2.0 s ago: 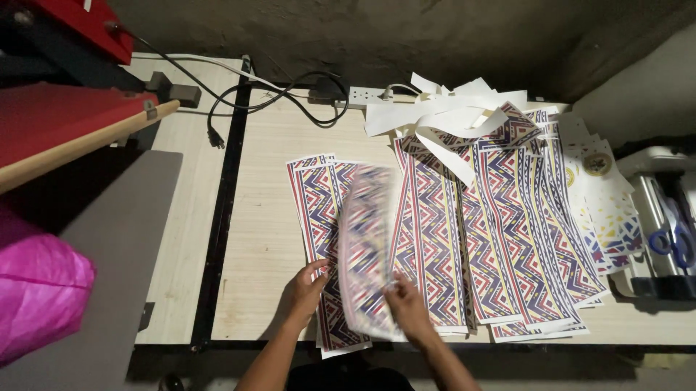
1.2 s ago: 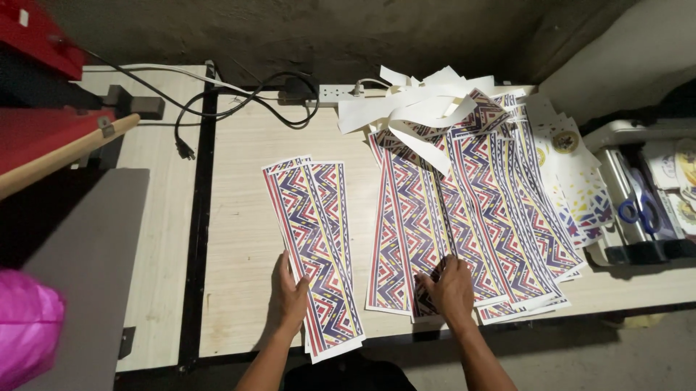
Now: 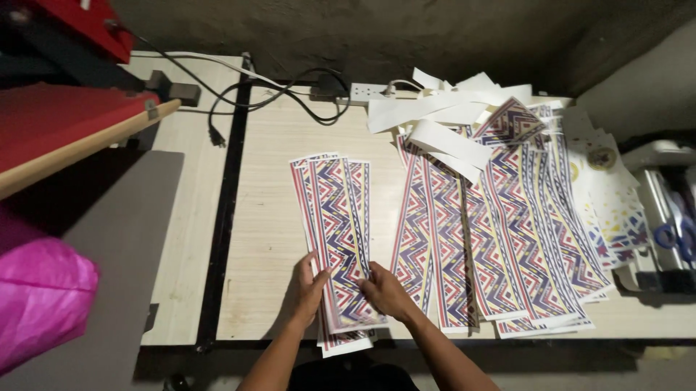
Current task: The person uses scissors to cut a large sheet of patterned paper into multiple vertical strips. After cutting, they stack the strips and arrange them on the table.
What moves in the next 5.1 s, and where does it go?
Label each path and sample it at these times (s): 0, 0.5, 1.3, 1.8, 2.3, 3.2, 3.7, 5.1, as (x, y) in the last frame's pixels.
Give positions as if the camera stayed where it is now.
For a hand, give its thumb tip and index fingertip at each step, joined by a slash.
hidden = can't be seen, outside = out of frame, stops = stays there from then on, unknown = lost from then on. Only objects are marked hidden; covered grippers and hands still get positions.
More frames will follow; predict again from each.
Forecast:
stack of patterned paper strips: (335, 252) (343, 250) (341, 251) (326, 245) (334, 248) (339, 250) (330, 230) (332, 246)
patterned paper strip: (448, 241) (448, 241) (454, 235) (356, 240) (332, 257) (337, 256) hidden hidden
patterned paper strip: hidden hidden hidden (454, 235) (454, 235) (460, 232) (352, 229) (332, 263)
left hand: (328, 266)/(318, 252) (334, 272)/(340, 263) (331, 272)/(337, 263) (321, 264)/(331, 259) (324, 264)/(329, 266) (332, 267)/(337, 262) (322, 287)/(322, 275) (323, 270)/(328, 262)
right hand: (359, 277)/(358, 272) (432, 281)/(459, 259) (444, 262)/(453, 266) (346, 272)/(346, 261) (361, 268)/(368, 255) (455, 268)/(459, 267) (321, 294)/(317, 278) (322, 336)/(316, 319)

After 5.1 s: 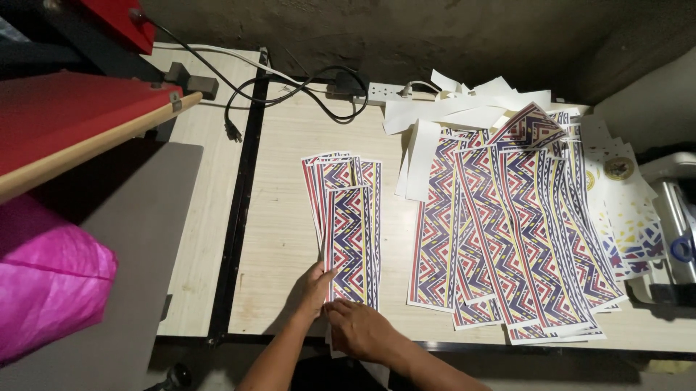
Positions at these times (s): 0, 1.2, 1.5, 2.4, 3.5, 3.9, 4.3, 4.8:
patterned paper strip: (478, 228) (478, 228) (478, 228) (463, 222) (338, 244) (348, 248) stops
left hand: (337, 268)/(341, 260) (346, 273)/(342, 253) (345, 271)/(349, 261) (346, 272)/(350, 259) (338, 266)/(320, 245) (347, 267)/(338, 246) (344, 269)/(344, 253) (347, 267)/(347, 254)
right hand: (337, 333)/(331, 315) (363, 251)/(366, 219) (475, 259)/(512, 244) (448, 236)/(446, 244) (376, 276)/(392, 248) (507, 286)/(534, 272) (530, 287)/(556, 279) (522, 272)/(544, 266)

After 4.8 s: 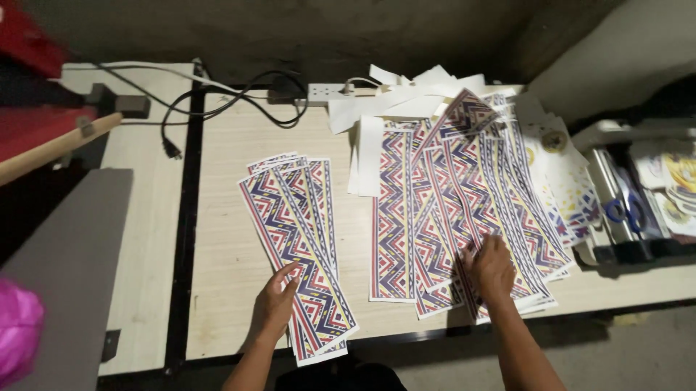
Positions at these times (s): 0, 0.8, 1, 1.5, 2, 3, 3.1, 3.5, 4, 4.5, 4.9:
stack of patterned paper strips: (301, 255) (296, 260) (292, 257) (295, 249) (297, 255) (292, 257) (292, 259) (302, 259) (294, 268) (291, 257) (296, 260)
patterned paper strip: (470, 226) (398, 215) (322, 226) (285, 257) (295, 255) (289, 257) (289, 259) (294, 263) hidden hidden hidden
patterned paper strip: (393, 217) (393, 217) (393, 217) (393, 217) (393, 217) (381, 205) (382, 210) (378, 137) (287, 206) (289, 258) (298, 263)
left hand: (298, 279)/(298, 266) (295, 281)/(294, 269) (295, 283)/(289, 266) (278, 271)/(286, 265) (294, 280)/(266, 254) (290, 280)/(290, 265) (289, 282)/(290, 265) (297, 279)/(294, 265) (280, 281)/(292, 270) (291, 283)/(276, 266) (297, 286)/(274, 263)
right hand: (468, 250)/(486, 240) (394, 235)/(394, 237) (316, 278)/(313, 268) (278, 286)/(281, 269) (432, 255)/(458, 237) (392, 270)/(389, 254) (389, 268)/(390, 240) (399, 111)/(401, 98) (302, 281)/(287, 274) (306, 362)/(301, 337) (452, 313)/(459, 285)

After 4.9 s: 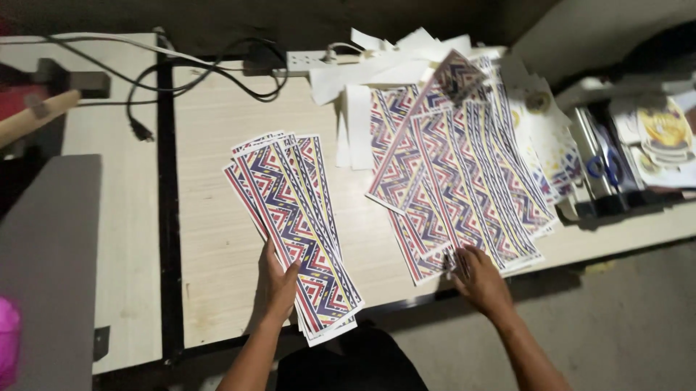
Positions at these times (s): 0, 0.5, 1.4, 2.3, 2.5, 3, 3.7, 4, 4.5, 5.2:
stack of patterned paper strips: (297, 234) (340, 242) (330, 246) (317, 251) (314, 248) (292, 240) (293, 238) (292, 231) (291, 225) (305, 224)
patterned paper strip: (297, 237) (341, 244) hidden hidden hidden hidden hidden hidden hidden hidden
patterned paper strip: (454, 190) (460, 185) (396, 252) (325, 263) (321, 260) (297, 252) hidden hidden hidden hidden
patterned paper strip: (419, 133) (419, 133) (419, 133) (419, 133) (413, 115) (427, 107) (287, 254) (286, 240) (294, 231) (324, 227)
left hand: (300, 259)/(274, 238) (343, 264)/(313, 242) (332, 273)/(342, 258) (308, 261)/(278, 249) (315, 266)/(306, 248) (288, 257)/(289, 243) (288, 255)/(292, 248) (290, 245)/(284, 237) (295, 250)/(293, 233) (302, 240)/(295, 218)
right hand: (454, 276)/(461, 249) (477, 266)/(476, 262) (398, 329)/(390, 327) (374, 204)/(379, 179) (375, 193)/(374, 184) (387, 167)/(389, 162) (337, 323)/(325, 317) (332, 322)/(321, 315) (382, 262)/(377, 249) (487, 273)/(479, 255)

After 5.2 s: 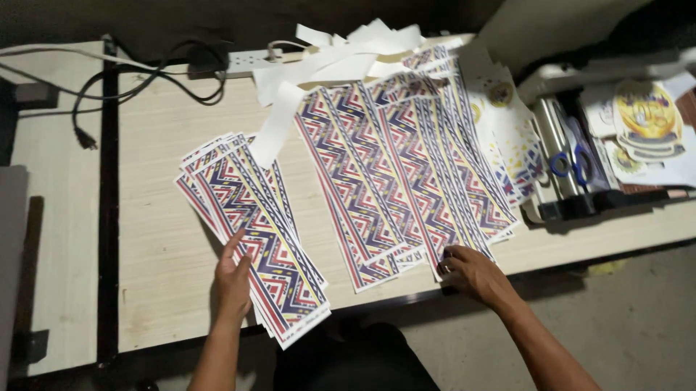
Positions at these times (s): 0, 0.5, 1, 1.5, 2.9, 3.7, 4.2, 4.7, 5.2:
stack of patterned paper strips: (256, 237) (323, 237) (252, 234) (223, 286) (180, 198) (201, 212) (221, 239) (214, 240) (198, 220)
white paper offcut: (276, 124) (276, 124) (276, 124) (300, 126) (319, 53) (302, 86) stops
left hand: (251, 254)/(246, 231) (288, 209)/(279, 176) (202, 195)/(185, 147) (174, 264)/(155, 222) (154, 206)/(149, 174) (185, 213)/(168, 164) (221, 254)/(226, 242) (219, 256)/(202, 239) (270, 247)/(268, 233)
right hand: (450, 282)/(442, 263) (455, 266)/(453, 261) (421, 247)/(420, 239) (318, 167)/(315, 155) (348, 45)/(348, 46) (266, 99)/(231, 122) (261, 209)/(254, 206) (238, 255)/(245, 249) (387, 244)/(391, 230)

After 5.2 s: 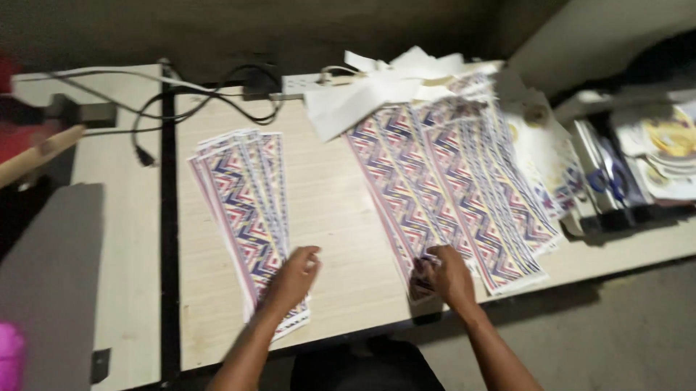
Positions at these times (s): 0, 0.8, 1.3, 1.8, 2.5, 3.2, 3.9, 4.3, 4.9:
patterned paper strip: (397, 195) (392, 193) (382, 261) (259, 239) (246, 229) (246, 229) (246, 229) (246, 229) hidden
patterned paper strip: hidden hidden (397, 219) (397, 219) (397, 219) (393, 219) (391, 262) (340, 264) (249, 241)
left hand: (316, 263)/(313, 249) (385, 257)/(384, 253) (351, 226)/(341, 213) (225, 196)/(210, 178) (282, 255)/(274, 236) (395, 287)/(388, 274) (360, 236)/(358, 225) (300, 208)/(281, 183) (241, 224)/(224, 199)
right hand: (427, 263)/(431, 250) (427, 271)/(425, 261) (437, 344)/(429, 337) (307, 335)/(298, 328) (371, 287)/(365, 275) (424, 299)/(415, 292) (435, 343)/(426, 335) (386, 342)/(378, 335) (278, 316)/(273, 312)

